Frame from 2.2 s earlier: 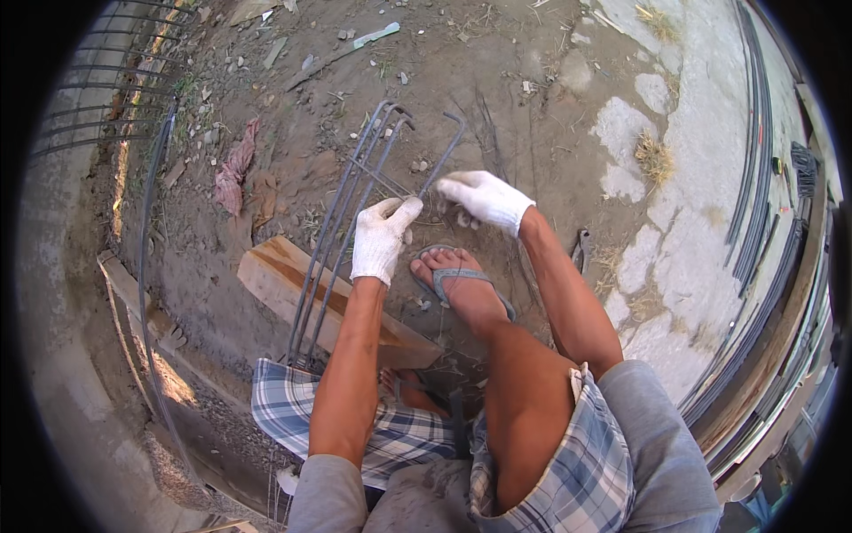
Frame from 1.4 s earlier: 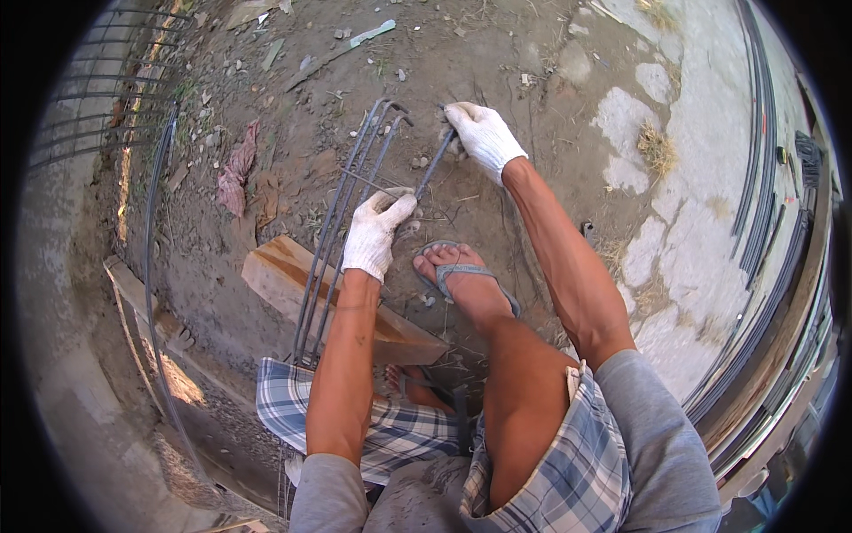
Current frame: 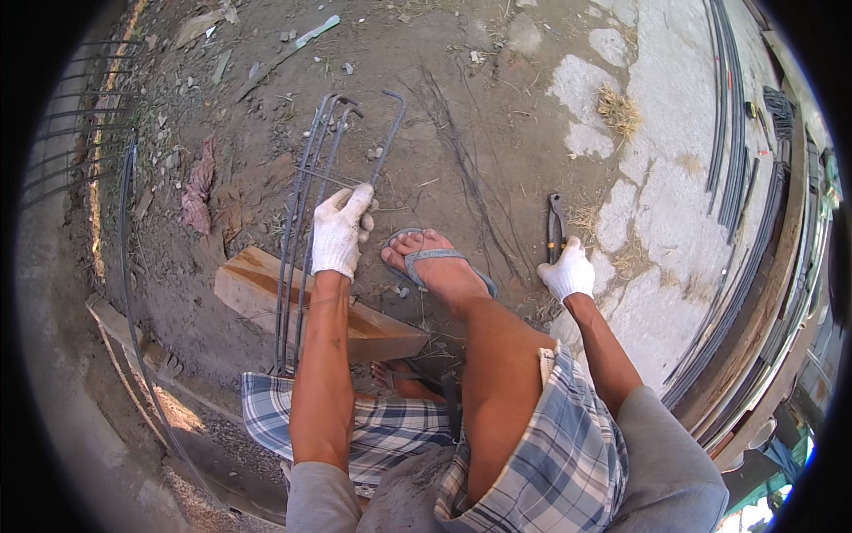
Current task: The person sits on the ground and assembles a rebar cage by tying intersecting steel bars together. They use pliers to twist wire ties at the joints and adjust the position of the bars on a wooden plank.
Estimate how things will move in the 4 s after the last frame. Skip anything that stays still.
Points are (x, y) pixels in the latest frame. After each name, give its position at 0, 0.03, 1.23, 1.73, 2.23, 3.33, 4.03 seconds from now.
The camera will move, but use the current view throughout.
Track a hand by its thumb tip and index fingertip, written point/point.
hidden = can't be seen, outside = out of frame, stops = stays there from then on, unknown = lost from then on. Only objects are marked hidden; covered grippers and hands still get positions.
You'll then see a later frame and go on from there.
pliers with black and yellow handles: (554, 235) (556, 234) (433, 204) (433, 203) (435, 212) (433, 217) (427, 226)
right hand: (550, 266)/(570, 246) (552, 265)/(571, 245) (487, 233)/(466, 180) (485, 227)/(461, 181) (472, 229)/(453, 206) (443, 234)/(452, 240) (441, 265)/(436, 241)

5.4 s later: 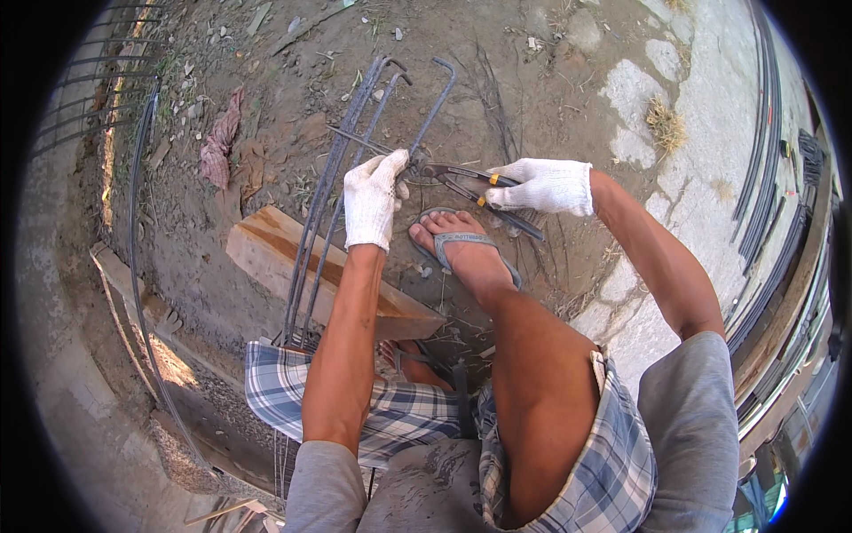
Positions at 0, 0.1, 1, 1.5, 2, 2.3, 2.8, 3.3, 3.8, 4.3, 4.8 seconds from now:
pliers with black and yellow handles: (479, 188) (480, 185) (484, 184) (481, 152) (474, 175) (477, 194) (481, 198) (483, 189) (478, 192) (476, 197) (500, 237)
left hand: (399, 153)/(407, 164) (400, 153)/(407, 163) (400, 154)/(406, 165) (401, 153)/(406, 167) (404, 154)/(408, 167) (405, 155)/(411, 171) (405, 155)/(410, 167) (405, 156)/(410, 167) (405, 156)/(409, 168) (404, 157)/(408, 165) (388, 211)/(380, 198)
right hand: (484, 202)/(484, 199) (484, 208)/(482, 195) (500, 223)/(491, 178) (513, 149)/(494, 127) (510, 187)/(476, 156) (482, 214)/(479, 207) (483, 236)/(480, 192) (484, 203)/(498, 184) (488, 218)/(485, 184) (482, 234)/(480, 198) (489, 261)/(486, 234)

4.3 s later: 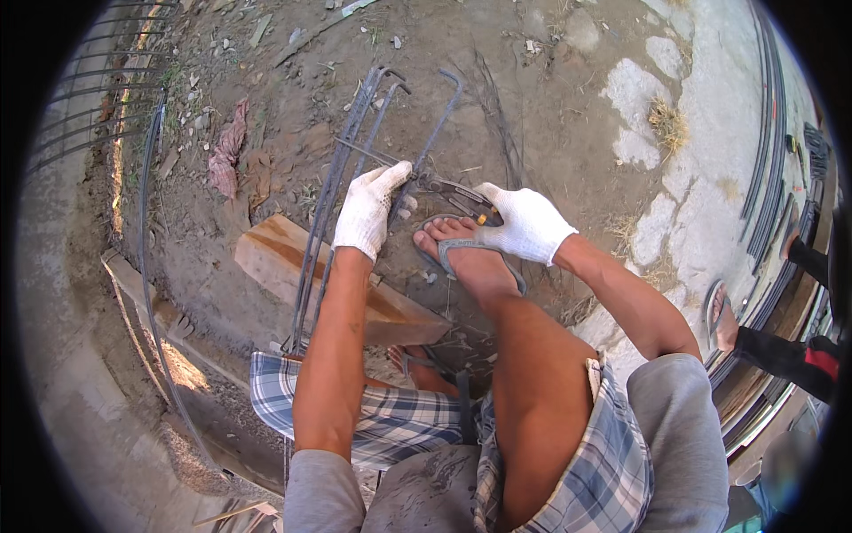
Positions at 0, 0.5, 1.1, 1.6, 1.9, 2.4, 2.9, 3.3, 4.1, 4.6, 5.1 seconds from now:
pliers with black and yellow handles: (473, 205) (497, 243) (586, 178) (610, 183) stops
thin tie wire: hidden hidden hidden hidden (479, 250) (447, 250) (447, 188) (426, 112) (440, 99) (438, 106) (437, 109)
left hand: (404, 165)/(410, 173) (389, 220)/(381, 207) (400, 256)/(398, 250) (454, 288)/(467, 285) (449, 299)/(457, 292) (424, 259)/(431, 243) (423, 228)/(415, 204) (404, 189)/(393, 170) (418, 168)/(410, 165) stops
right hand: (484, 240)/(482, 204) (491, 267)/(489, 240) (587, 194)/(587, 164) (525, 201)/(507, 174) (502, 183)/(483, 193) (465, 245)/(455, 230) (479, 171)/(477, 160) (455, 89)/(455, 80) (473, 62)/(465, 57) (469, 76)/(463, 72) (466, 75)/(459, 69)

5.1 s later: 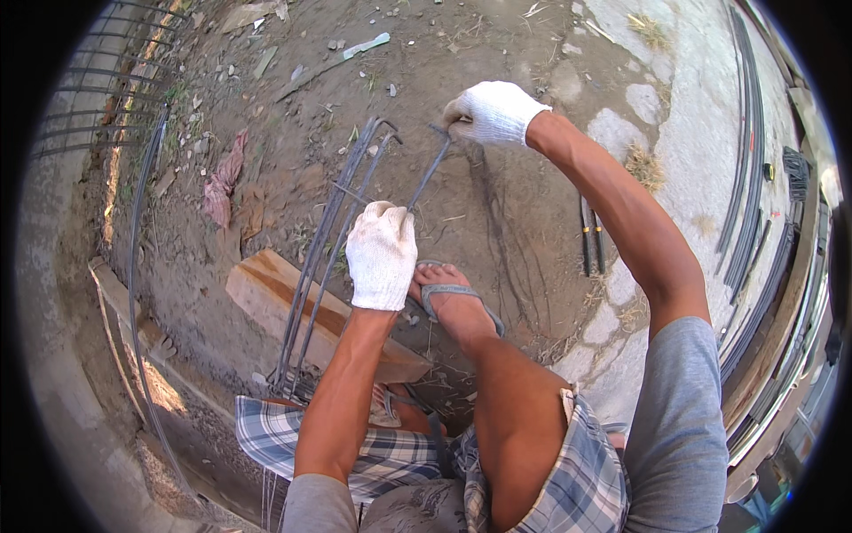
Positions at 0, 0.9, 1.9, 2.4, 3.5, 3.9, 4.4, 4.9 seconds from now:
thin tie wire: (427, 160) (432, 156) (374, 108) (358, 135) (358, 138) (362, 133) stops
left hand: (406, 221)/(400, 213) (410, 222)/(403, 208) (334, 193)/(335, 181) (328, 180)/(336, 182) (328, 181)/(335, 188) (330, 180)/(336, 188) (323, 174)/(336, 178) (324, 177)/(341, 178)
right hand: (456, 128)/(450, 121) (456, 131)/(456, 122) (403, 81)/(407, 74) (386, 107)/(389, 105) (386, 105)/(389, 102) (392, 100)/(393, 97) (390, 96)/(389, 91) (393, 96)/(393, 89)

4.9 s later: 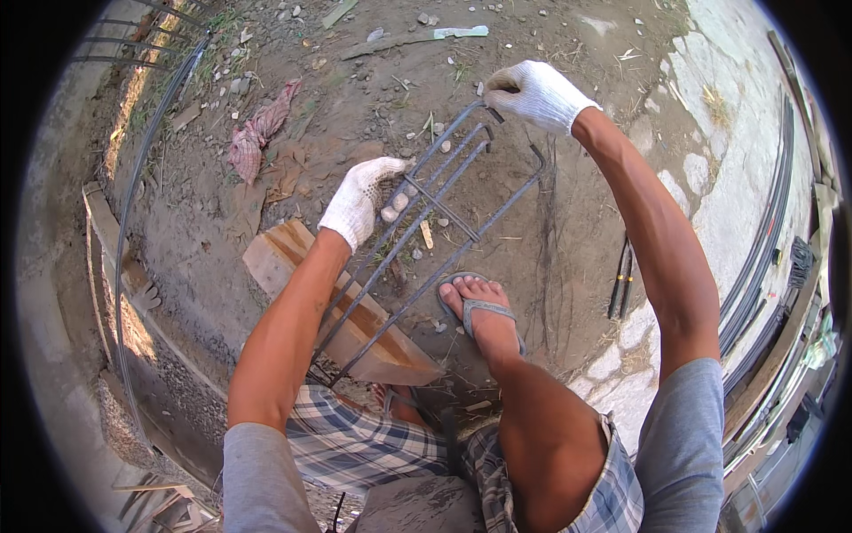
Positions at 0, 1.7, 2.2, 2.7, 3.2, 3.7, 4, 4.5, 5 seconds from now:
rebar cage with hooked ends: (386, 257) (384, 254) (384, 255) (382, 255) (385, 255) (383, 263) (384, 271) (388, 290) (395, 273)
thin tie wire: (449, 128) hidden hidden (584, 153) (507, 180) (464, 186) (428, 169) (422, 159) (418, 151)
left hand: (393, 160)/(410, 166) (397, 180)/(397, 187) (393, 182)/(393, 190) (396, 182)/(398, 187) (401, 181)/(401, 189) (407, 180)/(407, 189) (415, 177)/(417, 187) (445, 168)/(439, 173) (421, 177)/(418, 178)
right hand: (490, 98)/(488, 90) (544, 147)/(538, 142) (542, 143)/(536, 138) (606, 167)/(598, 156) (549, 195)/(542, 183) (503, 190)/(490, 172) (473, 149)/(464, 139) (419, 118)/(419, 117) (402, 129)/(404, 114)

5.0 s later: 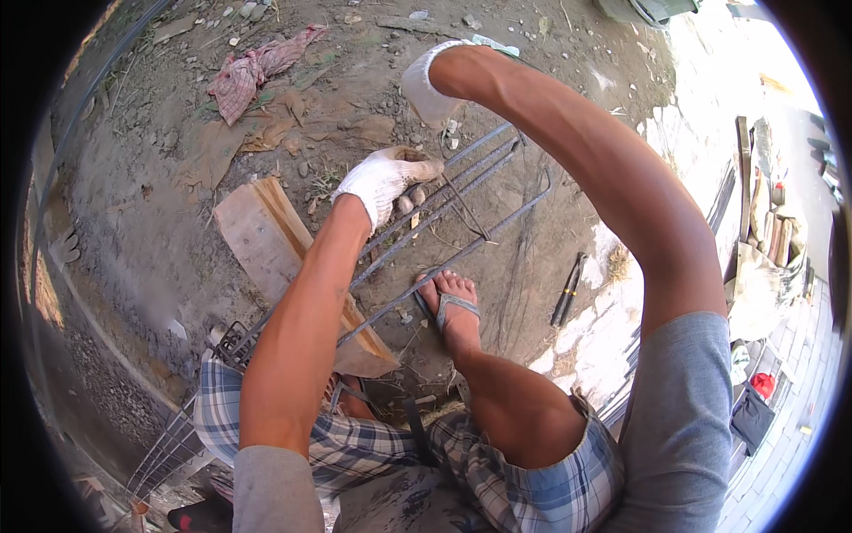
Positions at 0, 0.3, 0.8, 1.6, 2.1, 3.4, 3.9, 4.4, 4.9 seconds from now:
rebar cage with hooked ends: (389, 257) (386, 255) (385, 257) (383, 256) (380, 257) (377, 259) (378, 247) (380, 243) (366, 248)
thin tie wire: (433, 141) (432, 150) (432, 158) (442, 162) (435, 164) (431, 175) (418, 175) (415, 173) (411, 175)
left hand: (442, 168)/(433, 167) (441, 166)/(435, 167) (438, 168)/(428, 166) (438, 165)/(436, 164) (430, 168)/(432, 163) (426, 160)/(431, 165) (418, 158)/(418, 164) (415, 170)/(410, 158) (409, 168)/(404, 154)
right hand: (428, 115)/(428, 101) (418, 126)/(413, 109) (414, 148)/(405, 130) (465, 176)/(454, 159) (441, 166)/(442, 157) (445, 206)/(445, 186) (423, 215)/(433, 193) (414, 230)/(418, 190) (402, 229)/(407, 216)

